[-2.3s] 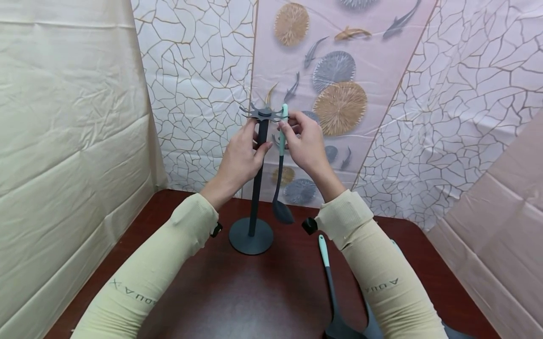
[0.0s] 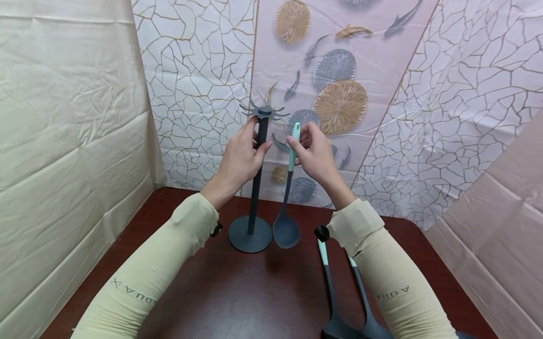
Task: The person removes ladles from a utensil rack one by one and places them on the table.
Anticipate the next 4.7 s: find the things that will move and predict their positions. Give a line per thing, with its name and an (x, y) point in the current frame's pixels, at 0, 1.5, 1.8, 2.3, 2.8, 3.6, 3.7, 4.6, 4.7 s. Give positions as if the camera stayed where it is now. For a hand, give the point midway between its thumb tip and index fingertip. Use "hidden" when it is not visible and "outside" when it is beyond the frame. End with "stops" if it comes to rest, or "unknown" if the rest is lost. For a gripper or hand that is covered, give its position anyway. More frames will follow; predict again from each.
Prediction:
dark gray ladle with mint handle: (288, 185) (292, 200) (295, 204) (296, 215) (298, 225) (299, 246) (299, 248) (299, 264) (299, 265)
right hand: (296, 137) (298, 152) (301, 157) (301, 169) (302, 179) (300, 202) (300, 204) (298, 218) (298, 220)

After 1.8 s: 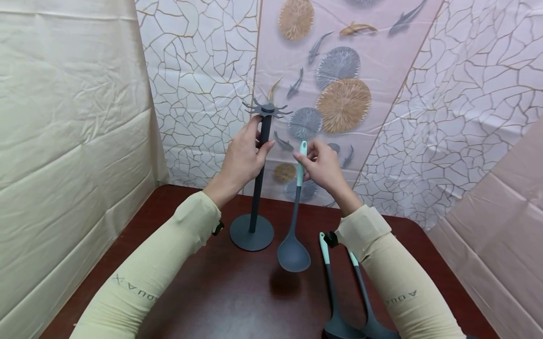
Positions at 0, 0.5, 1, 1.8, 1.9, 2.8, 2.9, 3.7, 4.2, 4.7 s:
dark gray ladle with mint handle: (297, 202) (298, 213) (300, 223) (300, 245) (301, 247) (301, 262) (301, 264) (301, 272) stops
right hand: (303, 156) (303, 167) (304, 178) (302, 201) (302, 203) (300, 217) (299, 218) (301, 229) (301, 234) (299, 236)

